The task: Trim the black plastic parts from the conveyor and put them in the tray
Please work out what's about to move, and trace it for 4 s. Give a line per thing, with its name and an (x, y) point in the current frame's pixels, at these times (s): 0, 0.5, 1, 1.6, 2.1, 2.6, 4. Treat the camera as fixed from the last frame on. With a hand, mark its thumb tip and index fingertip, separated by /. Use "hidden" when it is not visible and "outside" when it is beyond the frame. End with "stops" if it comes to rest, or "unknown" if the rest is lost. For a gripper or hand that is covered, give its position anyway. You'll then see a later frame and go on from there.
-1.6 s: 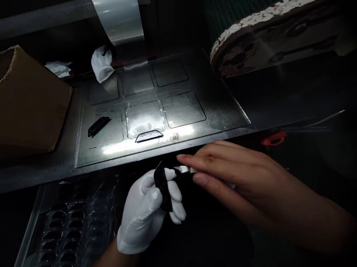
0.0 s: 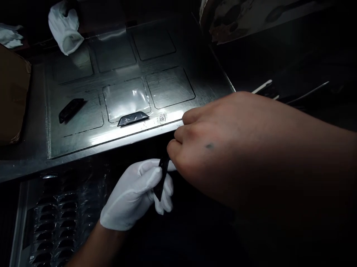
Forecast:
black plastic part: (162, 177) (164, 174) (157, 177) (161, 178) (150, 173) (138, 157) (130, 168)
trimming knife: hidden hidden (179, 151) (175, 154) (189, 134) (174, 158) (188, 118)
left hand: (164, 166)/(167, 200) (162, 164)/(171, 188) (148, 162)/(166, 186) (157, 164)/(169, 197) (141, 159)/(166, 161) (130, 157)/(139, 146) (126, 175)/(129, 158)

